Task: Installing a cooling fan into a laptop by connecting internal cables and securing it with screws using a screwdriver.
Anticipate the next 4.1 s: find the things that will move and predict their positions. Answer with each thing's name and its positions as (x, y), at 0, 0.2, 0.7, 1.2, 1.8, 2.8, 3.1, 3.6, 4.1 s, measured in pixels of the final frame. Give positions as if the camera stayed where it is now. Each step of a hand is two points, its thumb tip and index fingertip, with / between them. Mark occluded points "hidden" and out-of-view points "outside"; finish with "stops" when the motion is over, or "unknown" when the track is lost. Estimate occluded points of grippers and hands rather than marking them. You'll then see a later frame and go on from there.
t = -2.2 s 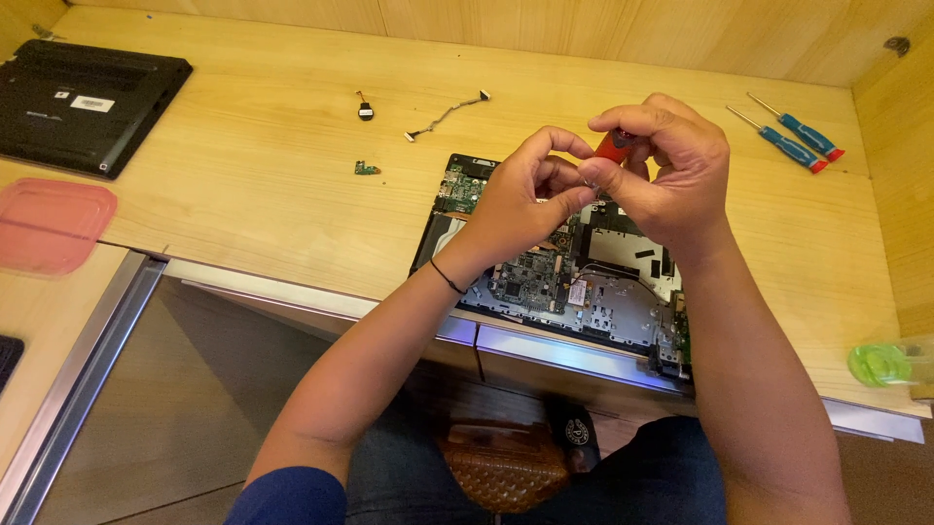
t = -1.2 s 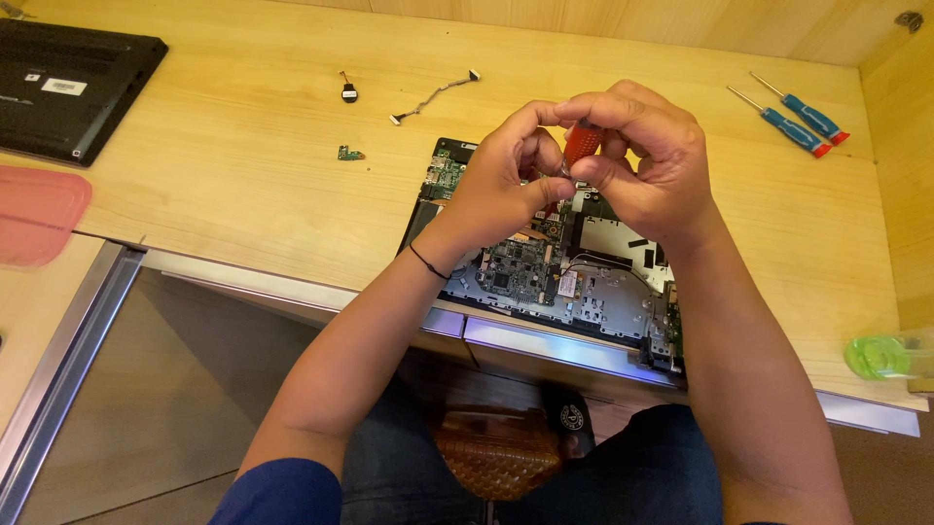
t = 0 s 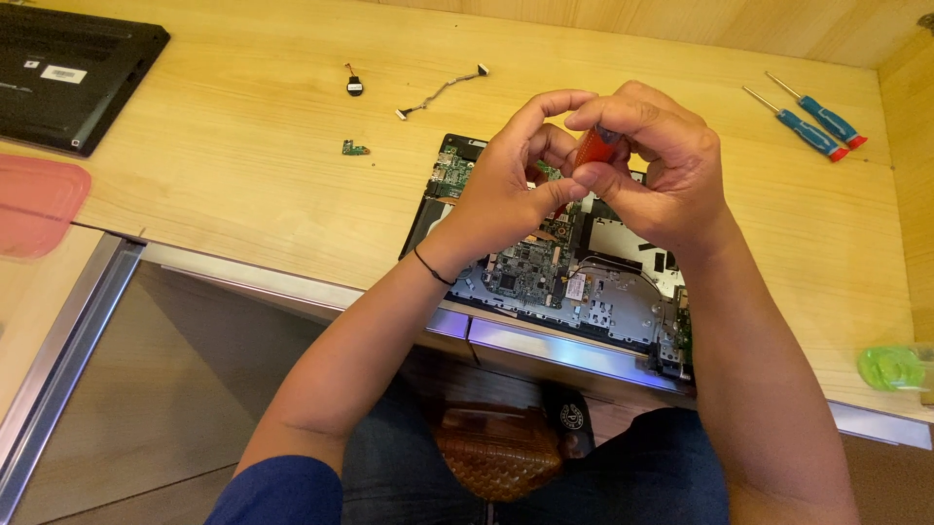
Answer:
left hand: (591, 183)/(588, 110) (575, 184)/(584, 116) (588, 189)/(585, 113) (579, 181)/(592, 129) (586, 194)/(593, 116) (564, 186)/(582, 118) (592, 191)/(593, 116) (570, 181)/(586, 112) (562, 185)/(586, 125)
right hand: (573, 171)/(574, 128) (583, 163)/(568, 126) (560, 171)/(577, 125) (551, 166)/(580, 131) (565, 178)/(578, 139) (573, 167)/(561, 119) (565, 185)/(589, 135) (565, 174)/(585, 118) (563, 174)/(576, 122)

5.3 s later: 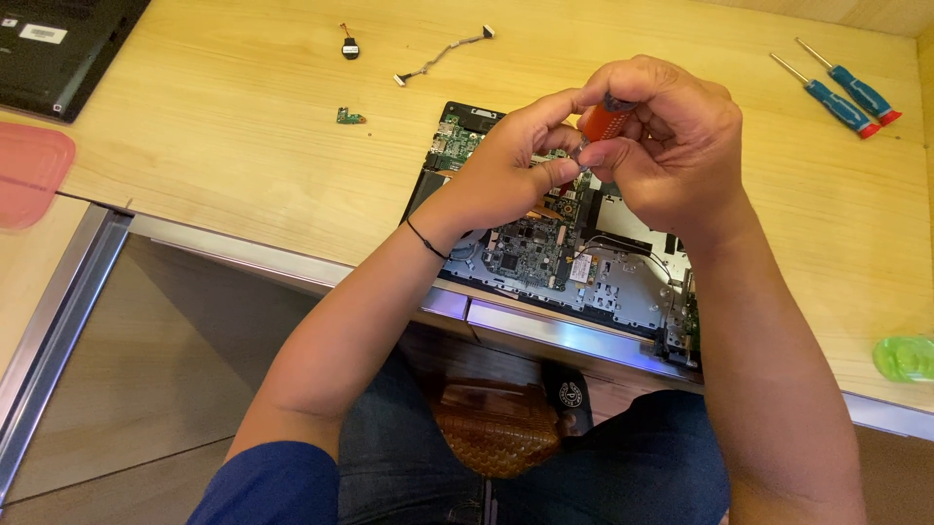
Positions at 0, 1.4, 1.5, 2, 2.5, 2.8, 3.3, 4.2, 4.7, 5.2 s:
red-handled screwdriver: (593, 134) (628, 160) (623, 159) (575, 151) (544, 138) (525, 128) (517, 134) (498, 169) (512, 142) (510, 149)
left hand: (573, 169)/(606, 96) (571, 169)/(599, 154) (544, 144)/(570, 124) (526, 153)/(538, 149) (528, 170)/(541, 159) (532, 174)/(523, 143) (532, 166)/(511, 129) (525, 161)/(517, 118) (515, 152)/(520, 119) (519, 160)/(534, 116)
right hand: (572, 137)/(588, 110) (622, 154)/(702, 80) (617, 157)/(706, 80) (570, 155)/(641, 86) (578, 132)/(547, 96) (537, 124)/(568, 113) (532, 98)/(574, 103) (486, 141)/(515, 99) (538, 143)/(512, 123) (540, 154)/(522, 132)

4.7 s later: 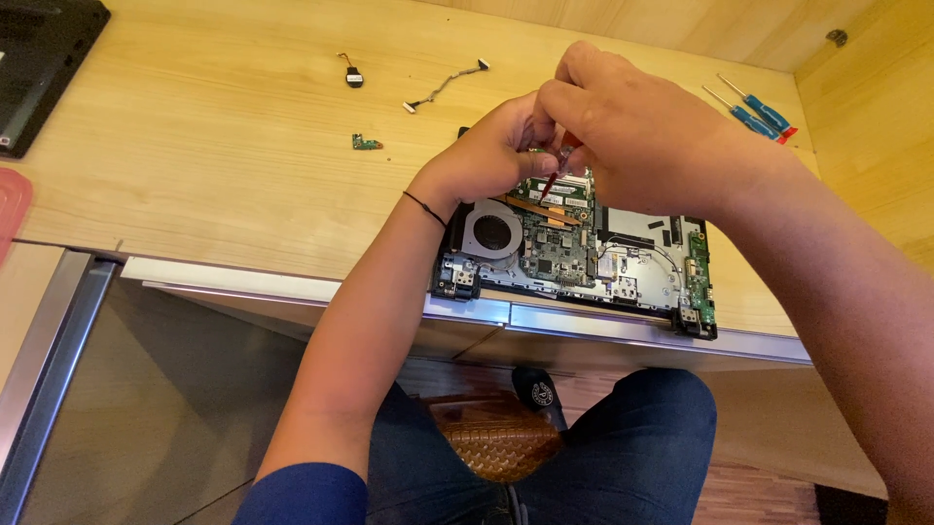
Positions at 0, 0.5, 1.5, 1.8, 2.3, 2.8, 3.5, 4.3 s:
red-handled screwdriver: (563, 157) (565, 163) (558, 150) (553, 178) (564, 153) (558, 169) (560, 155) (571, 147)
left hand: (559, 166)/(570, 137) (568, 173)/(582, 134) (564, 161)/(568, 122) (569, 154)/(584, 107) (579, 174)/(594, 91) (571, 178)/(587, 101) (565, 163)/(554, 144) (571, 164)/(571, 150)
right hand: (593, 157)/(567, 141) (602, 165)/(578, 148) (583, 144)/(566, 120) (563, 140)/(573, 104) (587, 154)/(567, 139) (576, 163)/(566, 158) (582, 163)/(558, 146) (579, 157)/(565, 149)

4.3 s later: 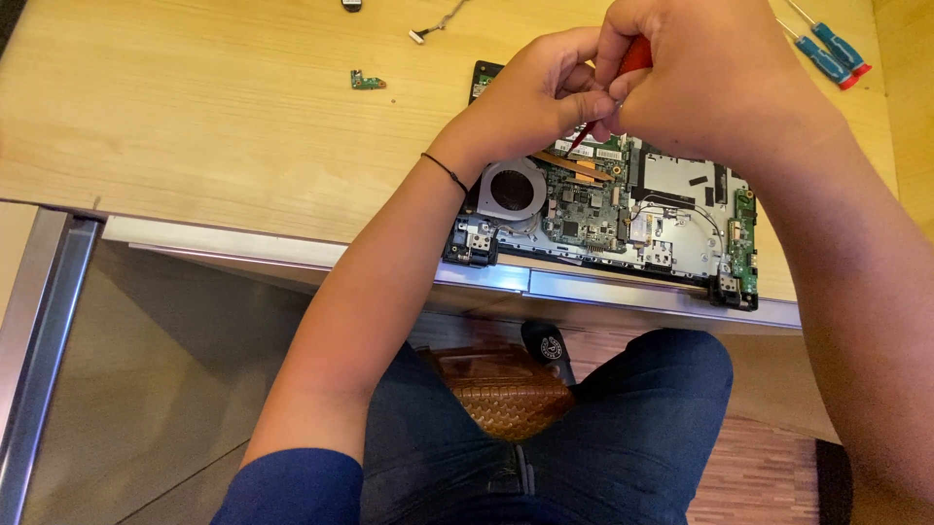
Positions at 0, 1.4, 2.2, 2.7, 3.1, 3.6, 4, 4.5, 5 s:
red-handled screwdriver: (614, 90) (665, 140) (663, 136) (674, 134) (665, 140) (681, 132) (655, 150) stops
left hand: (613, 112)/(617, 94) (650, 181)/(658, 162) (656, 162)/(677, 119) (677, 171)/(676, 144) (657, 170)/(665, 145) (673, 183)/(680, 149) (638, 166)/(663, 153) (674, 181)/(670, 160) (671, 178)/(664, 159)
right hand: (623, 102)/(606, 92) (693, 141)/(670, 133) (696, 136)/(685, 106) (690, 137)/(700, 114) (675, 159)/(663, 112) (665, 133)/(730, 132) (717, 151)/(681, 124) (699, 137)/(722, 141) (685, 154)/(679, 139)

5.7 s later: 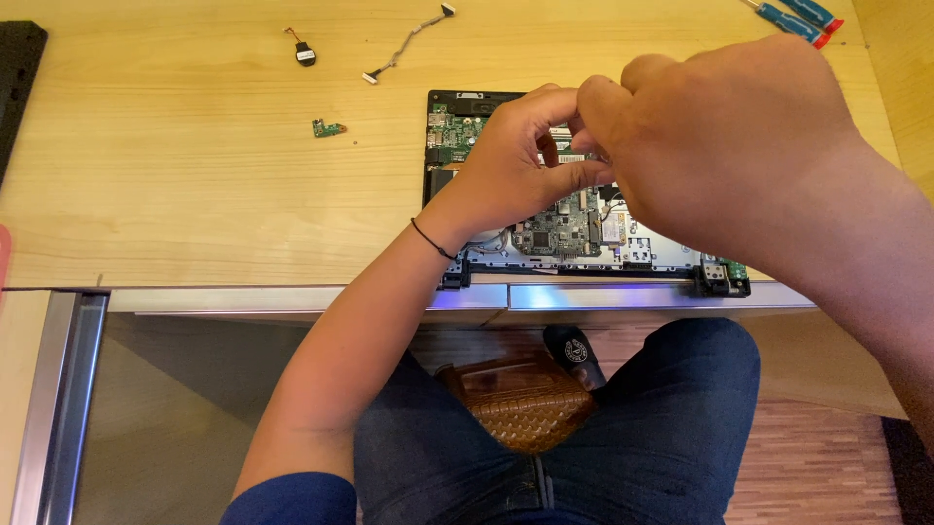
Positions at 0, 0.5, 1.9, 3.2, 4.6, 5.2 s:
red-handled screwdriver: (595, 155) (589, 146) hidden (561, 143) hidden (538, 149)
left hand: (618, 172)/(596, 150) (611, 159)/(613, 100) (580, 155)/(590, 149) (577, 150)/(567, 134) (549, 151)/(544, 109) (545, 166)/(554, 105)
right hand: (625, 144)/(631, 130) (653, 162)/(621, 154) (603, 161)/(594, 134) (596, 147)/(567, 147) (565, 145)/(517, 107) (519, 126)/(551, 89)

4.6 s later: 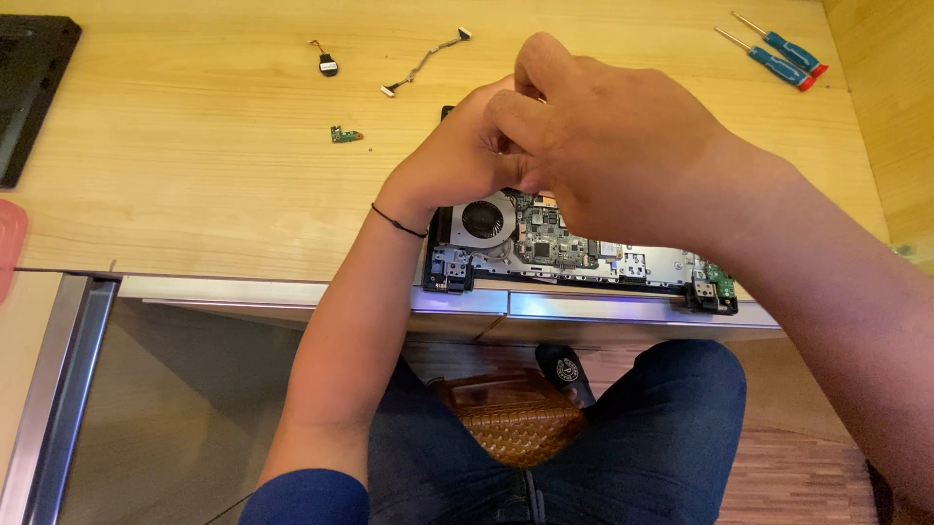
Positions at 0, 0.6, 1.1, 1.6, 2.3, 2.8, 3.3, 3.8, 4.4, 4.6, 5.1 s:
red-handled screwdriver: hidden (541, 166) (547, 164) (546, 152) (548, 159) (534, 193) (534, 173) (573, 169) (775, 166) (757, 158) (752, 144)
left hand: (553, 169)/(551, 130) (549, 182)/(561, 126) (549, 180)/(570, 117) (557, 177)/(580, 96) (562, 179)/(581, 88) (529, 166)/(561, 129) (539, 170)/(552, 146) (535, 159)/(557, 133) (435, 282)/(441, 206) (465, 321)/(453, 246) (537, 355)/(549, 329)
right hand: (569, 163)/(526, 125) (527, 144)/(558, 111) (578, 152)/(550, 134) (539, 168)/(542, 134) (578, 168)/(552, 148) (526, 166)/(538, 124) (553, 176)/(549, 133) (597, 168)/(596, 149) (796, 201)/(806, 177) (791, 186)/(794, 166) (560, 262)/(556, 256)

